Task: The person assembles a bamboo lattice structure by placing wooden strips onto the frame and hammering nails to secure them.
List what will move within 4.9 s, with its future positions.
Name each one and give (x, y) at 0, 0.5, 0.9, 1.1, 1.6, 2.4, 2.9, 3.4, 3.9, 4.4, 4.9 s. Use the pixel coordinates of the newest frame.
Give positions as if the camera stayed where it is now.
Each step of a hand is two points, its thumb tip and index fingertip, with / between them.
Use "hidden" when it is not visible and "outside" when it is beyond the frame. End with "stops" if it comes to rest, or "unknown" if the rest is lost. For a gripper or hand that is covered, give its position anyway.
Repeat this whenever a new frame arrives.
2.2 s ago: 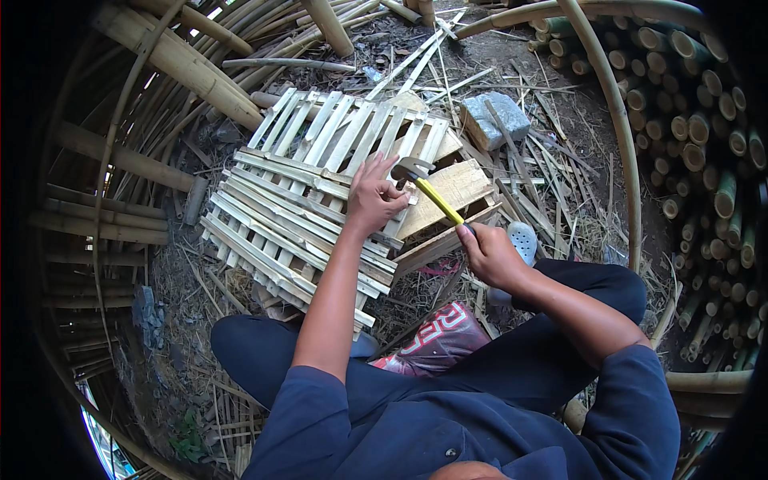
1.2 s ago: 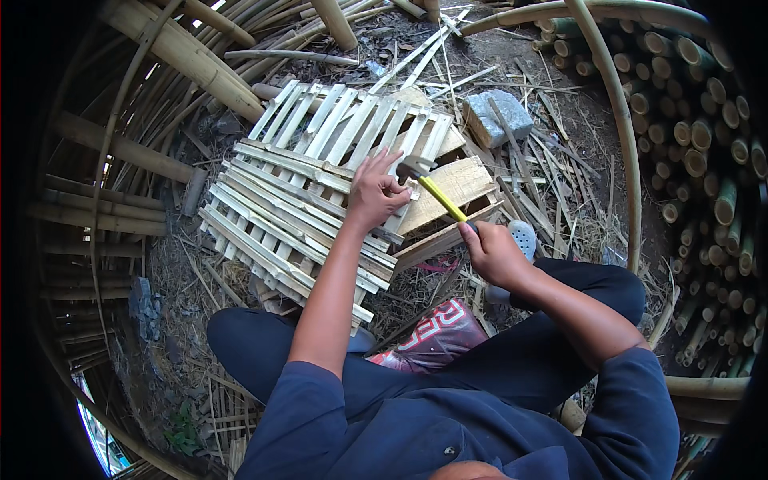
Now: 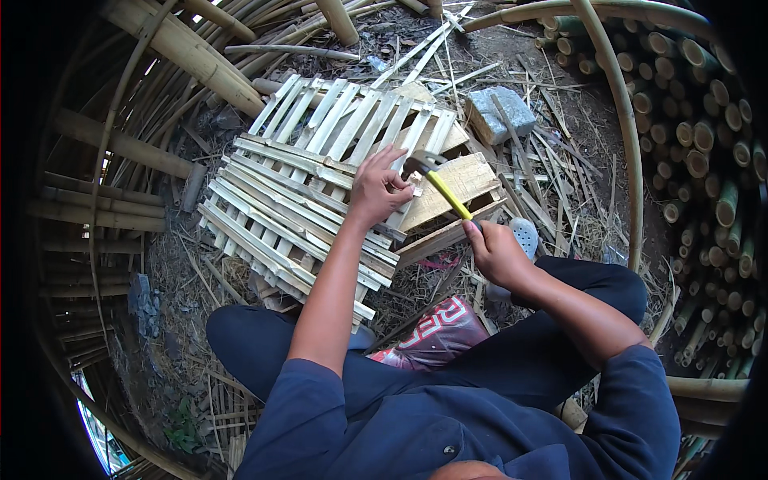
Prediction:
claw hammer with yellow and black handle: (450, 197) (453, 191) (454, 189) (453, 193) (449, 196) (453, 205) (452, 209) (457, 206) (461, 202) (455, 203) (449, 176)
left hand: (411, 188)/(398, 192) (410, 189)/(401, 190) (392, 172)/(397, 166) (381, 165)/(374, 143) (377, 164)/(372, 145) (375, 145)/(372, 121) (376, 145)/(371, 121) unknown
right hand: (465, 224)/(478, 247) (468, 217)/(483, 244) (470, 217)/(484, 245) (467, 219)/(483, 246) (464, 219)/(480, 243) (472, 228)/(487, 249) (470, 230)/(487, 248) (471, 229)/(488, 249) (474, 228)/(485, 246) (469, 228)/(481, 248) (465, 202)/(478, 227)

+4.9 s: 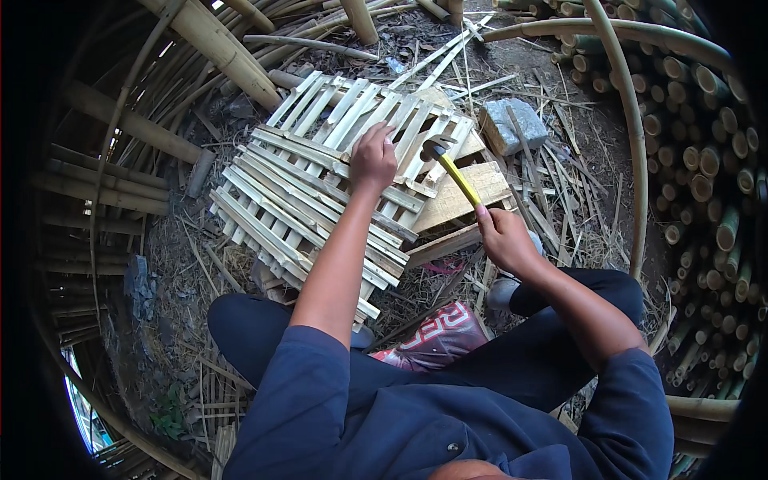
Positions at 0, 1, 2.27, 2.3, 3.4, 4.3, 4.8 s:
claw hammer with yellow and black handle: (462, 182) (363, 186) (379, 194) stops
clear plastic bag of nails: hidden (266, 273) (295, 216) (296, 217) (287, 239) stops
left hand: (387, 141)/(391, 127) (252, 271)/(261, 273) (290, 249)/(288, 238) (288, 254)/(285, 241) (282, 266)/(281, 240) stops
right hand: (476, 208)/(487, 234) (385, 204)/(399, 203) (343, 205)/(343, 197) (342, 210)/(341, 201) (307, 246)/(312, 240) (316, 245)/(322, 240) (313, 244)/(322, 239)

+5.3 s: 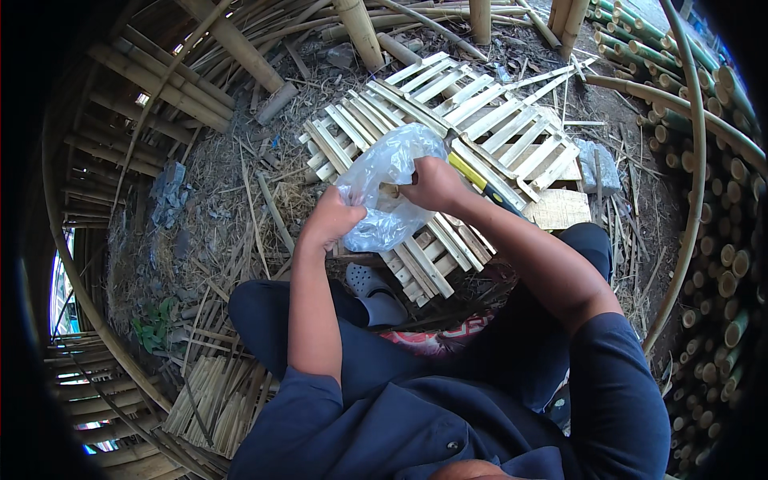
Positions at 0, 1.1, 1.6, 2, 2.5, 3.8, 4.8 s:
claw hammer with yellow and black handle: (480, 182) (480, 182) (480, 182) (480, 182) (480, 182) (480, 182) (500, 136)
clear plastic bag of nails: (386, 188) (323, 164) (282, 203) (326, 209) stops
small metal nail: hidden hidden hidden hidden (424, 186) (481, 167) (394, 124)
left hand: (362, 213)/(367, 189) (276, 186)/(280, 170) (285, 230)/(280, 234) (291, 208)/(279, 209) (416, 198)/(423, 184) (481, 169)/(481, 165) (397, 131)/(392, 120)
right hand: (400, 187)/(411, 181) (398, 151)/(396, 157) (390, 160)/(388, 164) (409, 172)/(407, 163) (426, 185)/(431, 170) (557, 225)/(557, 220) (508, 181)/(517, 200)

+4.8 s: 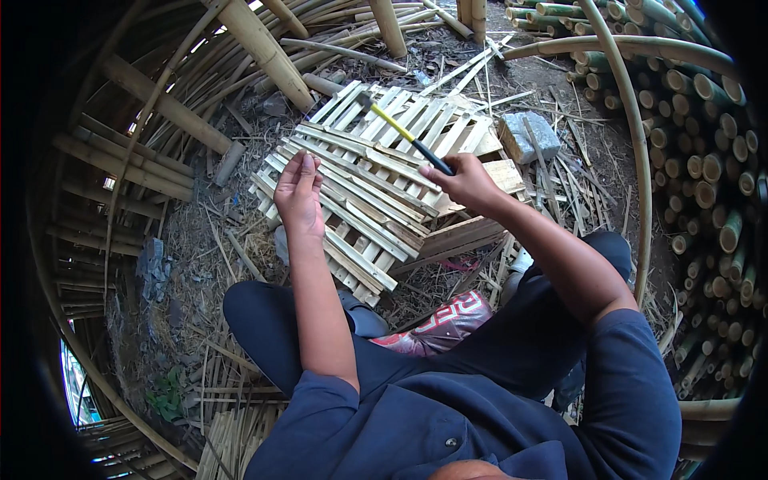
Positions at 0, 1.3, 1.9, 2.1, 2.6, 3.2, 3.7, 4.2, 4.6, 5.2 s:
claw hammer with yellow and black handle: (406, 134) (531, 147) (496, 143) (499, 150) (493, 163) (493, 166) (494, 169) (492, 171) stops
small metal nail: (307, 155) (442, 172) (444, 176) (445, 178) hidden hidden hidden hidden hidden hidden
left hand: (310, 160)/(306, 152) (438, 180)/(439, 173) (441, 181)/(442, 179) (443, 183)/(438, 183) (443, 181)/(430, 186) stops
right hand: (419, 171)/(439, 186) (511, 197)/(524, 219) (490, 185)/(497, 210) (498, 195)/(502, 204) (499, 208)/(510, 224) (498, 212)/(510, 228) (497, 215)/(509, 229) stops

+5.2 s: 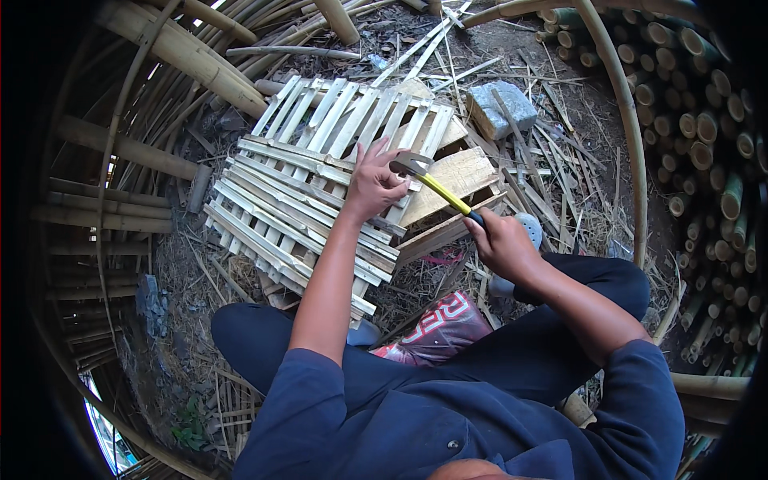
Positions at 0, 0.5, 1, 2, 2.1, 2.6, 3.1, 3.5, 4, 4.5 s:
claw hammer with yellow and black handle: (445, 194) (450, 185) (455, 176) (453, 180) (452, 179) (454, 194) (453, 198) (457, 193) (451, 193) (451, 190)
left hand: (410, 187)/(394, 193) (406, 185)/(392, 190) (389, 163)/(396, 167) (373, 139)/(378, 121) (368, 138)/(371, 117) (375, 142)/(367, 115) stops
right hand: (467, 222)/(482, 230) (470, 215)/(484, 227) (475, 205)/(489, 221) (474, 207)/(490, 223) (473, 207)/(489, 223) (476, 218)/(486, 225) (475, 221)/(490, 227) (478, 217)/(493, 222) (473, 216)/(492, 223) (472, 214)/(492, 222)

